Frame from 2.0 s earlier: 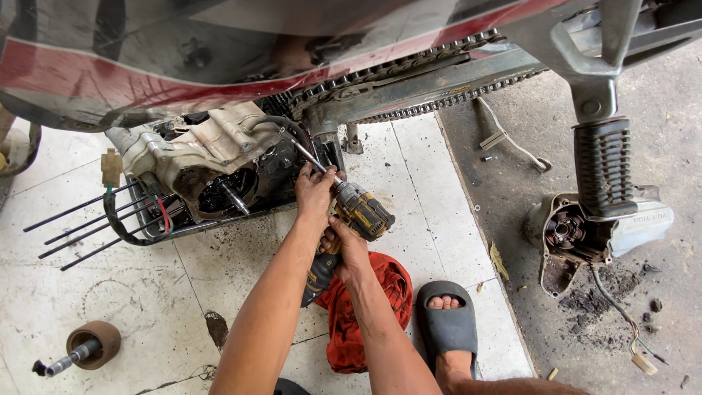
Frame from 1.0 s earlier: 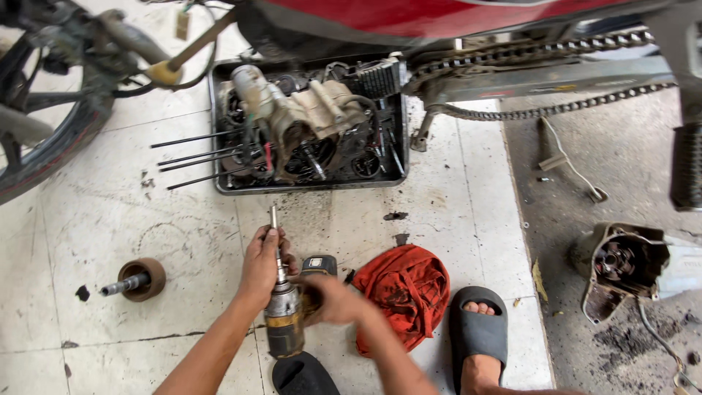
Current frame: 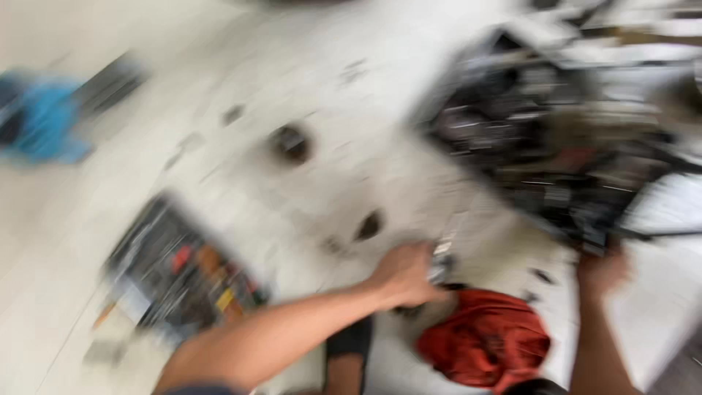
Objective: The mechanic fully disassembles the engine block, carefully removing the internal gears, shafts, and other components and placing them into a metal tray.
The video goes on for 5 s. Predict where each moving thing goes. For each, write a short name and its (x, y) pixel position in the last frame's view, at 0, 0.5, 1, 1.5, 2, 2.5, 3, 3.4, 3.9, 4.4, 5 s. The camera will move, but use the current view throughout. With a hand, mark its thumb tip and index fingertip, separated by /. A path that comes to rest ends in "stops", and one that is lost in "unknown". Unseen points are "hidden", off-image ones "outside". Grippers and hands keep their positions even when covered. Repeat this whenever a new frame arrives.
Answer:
yellow and black impact driver: (434, 274) (114, 327) (127, 321) (158, 320) stops
red rag: (486, 340) (478, 324) (507, 339) (508, 337) (467, 337) (343, 300) (420, 312) (465, 334) (534, 377) (504, 310) (487, 297)
ball-peen hammer: hidden outside outside (111, 368) outside (206, 329) outside outside outside (383, 273) (395, 275)
left hand: (449, 300)/(438, 264) (179, 314)/(163, 295) (144, 326)/(147, 340) (222, 291)/(223, 290) (216, 273)/(221, 252) (282, 236)/(311, 243) (443, 211)/(425, 245) (473, 198)/(469, 207) (403, 218)/(371, 244) (365, 140)/(364, 174) (346, 149)/(346, 177)
right hand: (583, 233)/(607, 223) (452, 327)/(457, 314) (471, 386)/(476, 363) (533, 369)/(526, 349) (495, 388)/(477, 311) (264, 318)/(364, 234) (377, 378)/(402, 382) outside outside outside outside/(395, 392)

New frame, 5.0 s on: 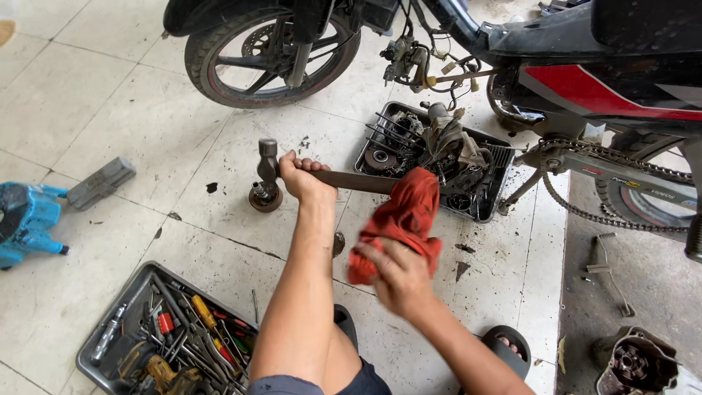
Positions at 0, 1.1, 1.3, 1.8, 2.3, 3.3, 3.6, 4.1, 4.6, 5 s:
red rag: (401, 225) (429, 324) stops
ball-peen hammer: (335, 179) (341, 187) (424, 209) (448, 261) (433, 262) (461, 254) (460, 271) (460, 271) (460, 271) (460, 303)
metal tray of oily engine parts: (434, 162) (434, 162) (434, 162) (434, 162) (434, 162) (434, 162) (433, 159) (434, 175) (430, 230) (431, 230)
engine crankcase with starter motor: (451, 145) (451, 145) (451, 145) (451, 145) (448, 153) (458, 153) (449, 153) (447, 171) (464, 229) (466, 208)
left hand: (294, 155)/(298, 169) (324, 143)/(325, 144) (412, 176)/(408, 173) (380, 142)/(388, 126) (391, 173)/(367, 174) (410, 169)/(385, 170) (395, 185)/(373, 194) (397, 218)/(379, 233) (427, 268)/(410, 280) (487, 186)/(472, 183)
right hand: (365, 273)/(358, 253) (402, 304)/(412, 259) (407, 241)/(416, 216) (421, 277)/(426, 285) (406, 288)/(408, 294) (436, 269)/(435, 269) (443, 210)/(439, 214) (462, 228)/(450, 235) (474, 280)/(461, 291) (438, 306)/(438, 313)

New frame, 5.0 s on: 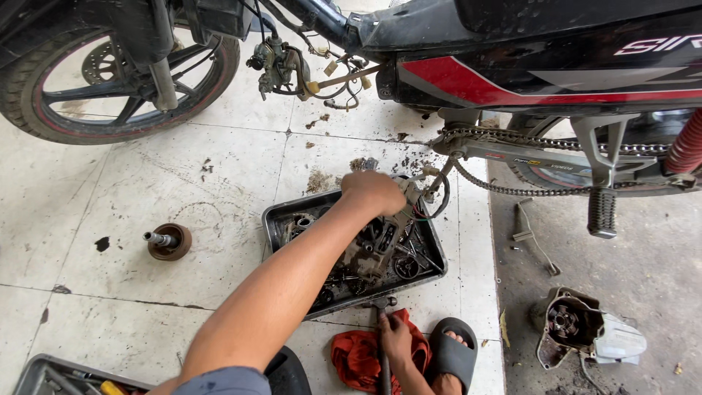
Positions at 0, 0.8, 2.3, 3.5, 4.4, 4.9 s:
ball-peen hammer: (385, 342) (385, 358) (421, 361) (390, 352) stops
metal tray of oily engine parts: (354, 248) (354, 248) (362, 274) (360, 265) stops
engine crankcase with starter motor: (382, 225) (381, 226) (389, 241) (383, 224) (378, 219) (365, 216)
left hand: (392, 205)/(381, 200) (388, 229)/(373, 200) (414, 222)/(384, 197) (389, 220)/(387, 205) (385, 227)/(384, 200) (360, 199)/(358, 185)
right hand: (382, 319)/(384, 323) (381, 348)/(381, 349) (416, 321)/(409, 340) (386, 194)/(384, 214) (404, 191)/(394, 219) (425, 210)/(421, 206)

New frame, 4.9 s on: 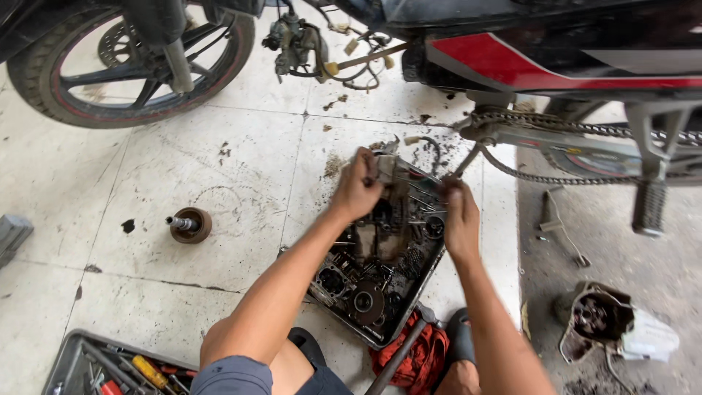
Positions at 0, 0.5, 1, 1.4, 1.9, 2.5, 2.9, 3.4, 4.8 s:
ball-peen hammer: (399, 353) (414, 358) (439, 341) (446, 335) (422, 350) (431, 344) (435, 347) (397, 341) (435, 336)
engine crankcase with starter motor: (384, 208) (394, 223) (397, 218) (391, 220) (380, 227) (386, 224) (385, 225) (387, 229) (386, 232)
left hand: (378, 191)/(378, 177) (429, 208)/(406, 164) (429, 186)/(401, 173) (407, 187)/(378, 174) (397, 188)/(372, 171) (409, 184)/(383, 167) (405, 181)/(379, 167) (406, 179)/(378, 157) (390, 214)/(386, 204)
right hand: (448, 205)/(444, 198) (418, 335)/(420, 343) (441, 317)/(432, 322) (448, 314)/(439, 317) (426, 329)/(440, 313) (437, 329)/(431, 330) (440, 330)/(439, 328) (397, 334)/(407, 314) (396, 208)/(413, 185)

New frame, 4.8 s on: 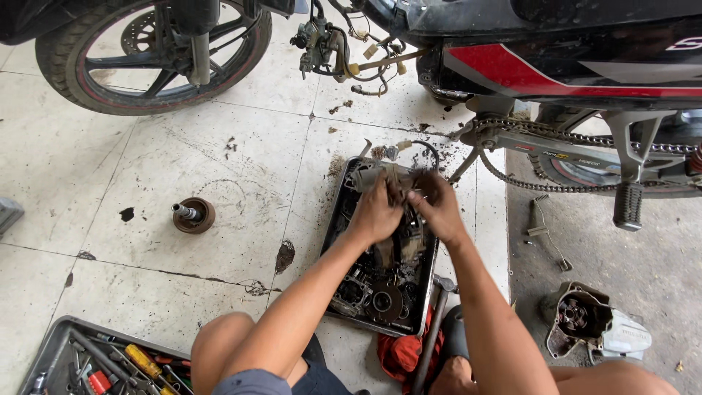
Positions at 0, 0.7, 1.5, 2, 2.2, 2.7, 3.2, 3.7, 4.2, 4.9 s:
engine crankcase with starter motor: (397, 219) (411, 214) (408, 211) (412, 212) (411, 212) (428, 210) (429, 204) (447, 206) (449, 213) (459, 225)
crankcase half with two long studs: hidden (373, 236) (363, 234) (356, 239) (356, 237) (329, 212) (355, 215) (335, 229) (344, 224) (365, 229)
left hand: (401, 203)/(398, 193) (399, 236)/(398, 227) (377, 227)/(376, 222) (371, 223)/(372, 216) (368, 223)/(370, 217) (328, 216)/(328, 213) (317, 227)/(309, 215) (273, 287)/(264, 254) (279, 288)/(274, 274) (324, 285)/(311, 263)
right hand: (409, 196)/(423, 178) (430, 211)/(424, 226) (429, 201)/(422, 221) (434, 203)/(426, 224) (419, 208)/(418, 228) (437, 200)/(436, 220) (450, 194)/(445, 208) (511, 177)/(493, 178) (513, 191)/(500, 196) (532, 216)/(517, 231)

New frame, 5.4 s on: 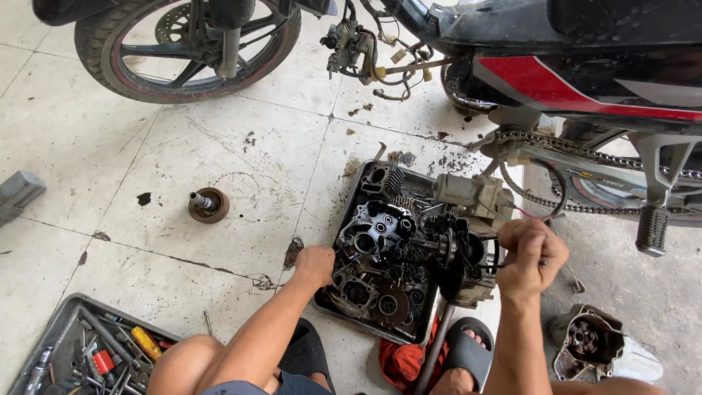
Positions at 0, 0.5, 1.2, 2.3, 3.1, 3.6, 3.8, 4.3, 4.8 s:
engine crankcase with starter motor: (472, 241) (421, 225) (472, 219) (505, 230) (498, 232) (481, 233) (469, 232) (455, 243) (434, 267)
left hand: (329, 277)/(322, 275) (380, 270)/(380, 247) (407, 240)/(407, 234) (420, 276)/(422, 245) (441, 242)/(440, 234) (414, 245)/(407, 245) (411, 252)/(401, 250) (408, 261)/(398, 258) (394, 282)/(384, 285)
right hand: (542, 241)/(515, 260) (439, 239)/(440, 256) (531, 225)/(510, 240) (609, 210)/(577, 227) (591, 205)/(553, 229) (575, 203)/(541, 225) (561, 200)/(527, 228) (486, 222)/(469, 242) (429, 278)/(440, 262)

